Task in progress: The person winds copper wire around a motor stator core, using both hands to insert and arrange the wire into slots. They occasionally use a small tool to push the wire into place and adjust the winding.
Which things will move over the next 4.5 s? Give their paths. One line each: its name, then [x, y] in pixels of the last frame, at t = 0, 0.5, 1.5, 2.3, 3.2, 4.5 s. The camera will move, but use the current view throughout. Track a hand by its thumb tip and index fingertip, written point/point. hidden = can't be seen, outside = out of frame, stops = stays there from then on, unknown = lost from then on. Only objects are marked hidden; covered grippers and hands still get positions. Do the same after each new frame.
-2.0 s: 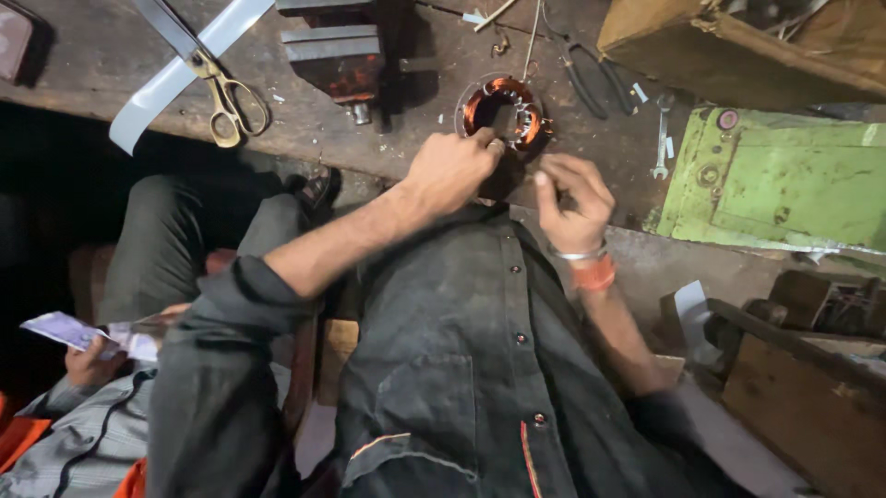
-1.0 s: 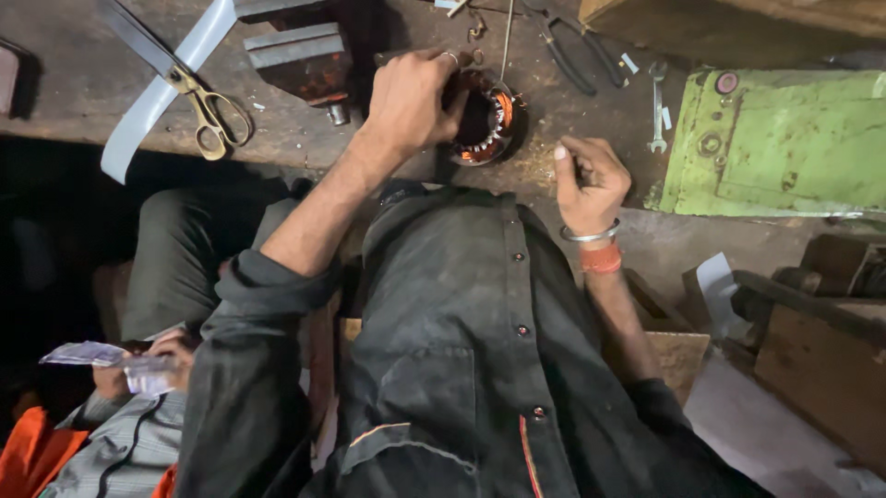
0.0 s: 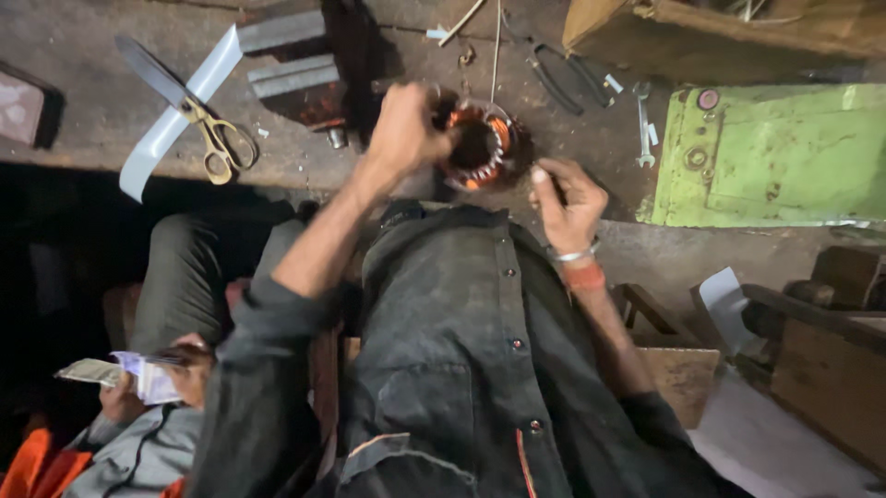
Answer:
motor stator with copper windings: [473, 145] [566, 258] [553, 273] [553, 275] [553, 266] [541, 255]
left hand: [461, 130]/[462, 99] [536, 231]/[544, 201] [511, 253]/[529, 218] [506, 258]/[526, 220] [527, 249]/[521, 223] [515, 240]/[505, 232]
right hand: [541, 176]/[542, 166] [559, 250]/[560, 203] [543, 257]/[548, 215] [544, 259]/[549, 219] [540, 251]/[537, 220] [537, 236]/[533, 208]

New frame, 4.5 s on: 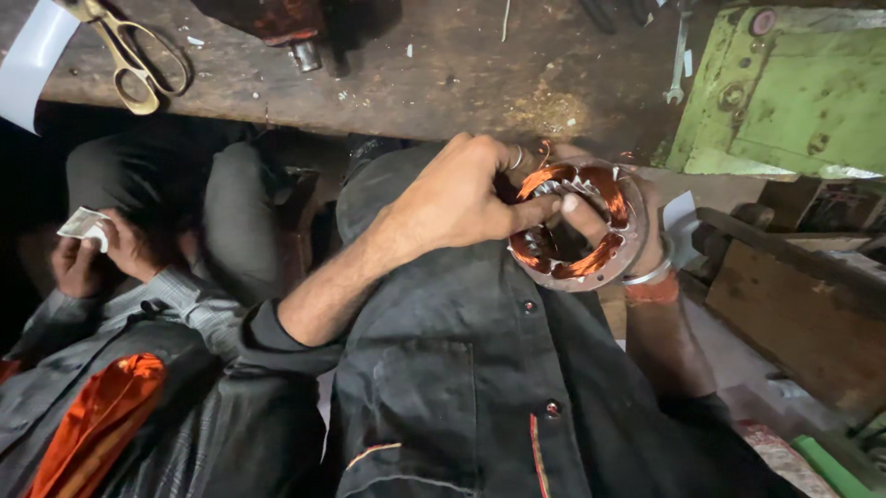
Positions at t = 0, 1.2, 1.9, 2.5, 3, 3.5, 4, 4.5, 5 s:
motor stator with copper windings: [574, 224] [570, 207] [457, 44] [455, 38] [457, 40] [531, 108] [524, 138] [473, 26] [465, 42]
left hand: [552, 211]/[536, 198] [547, 189]/[533, 181] [440, 24]/outside [444, 108]/[444, 83] [429, 99]/[453, 59] [429, 103]/[483, 111] [418, 158]/[478, 121] [419, 70]/[440, 69] [464, 137]/[450, 77]
right hand: [568, 199]/[561, 161] [585, 194]/[566, 146] [570, 157]/[568, 140] [545, 160]/[546, 145] [534, 157]/[537, 144] [620, 225]/[685, 175] [487, 251]/[556, 179] [465, 114]/[483, 74] [479, 116]/[486, 81]

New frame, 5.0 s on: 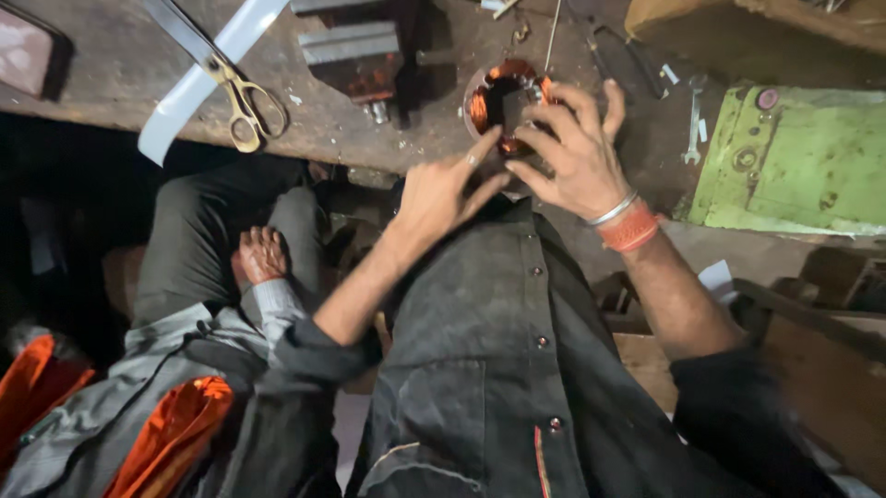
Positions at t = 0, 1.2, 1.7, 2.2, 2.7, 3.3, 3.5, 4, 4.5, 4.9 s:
motor stator with copper windings: [507, 108] [504, 107] [510, 98] [518, 105] [518, 106] [523, 111] [530, 111] [525, 108] [525, 108] [526, 119]
left hand: [502, 183]/[493, 134] [475, 150]/[498, 126] [489, 153]/[509, 126] [481, 162]/[509, 124] [491, 166]/[508, 135] [459, 109]/[448, 109] [474, 151]/[519, 117] [495, 162]/[510, 139] [492, 169]/[517, 134] [467, 144]/[492, 131]
right hand: [515, 167]/[522, 139] [502, 153]/[515, 139] [587, 173]/[595, 165] [515, 166]/[533, 134] [512, 170]/[534, 142] [549, 189]/[561, 180] [517, 176]/[539, 144] [511, 160]/[529, 141] [516, 160]/[534, 144] [608, 148]/[612, 139]

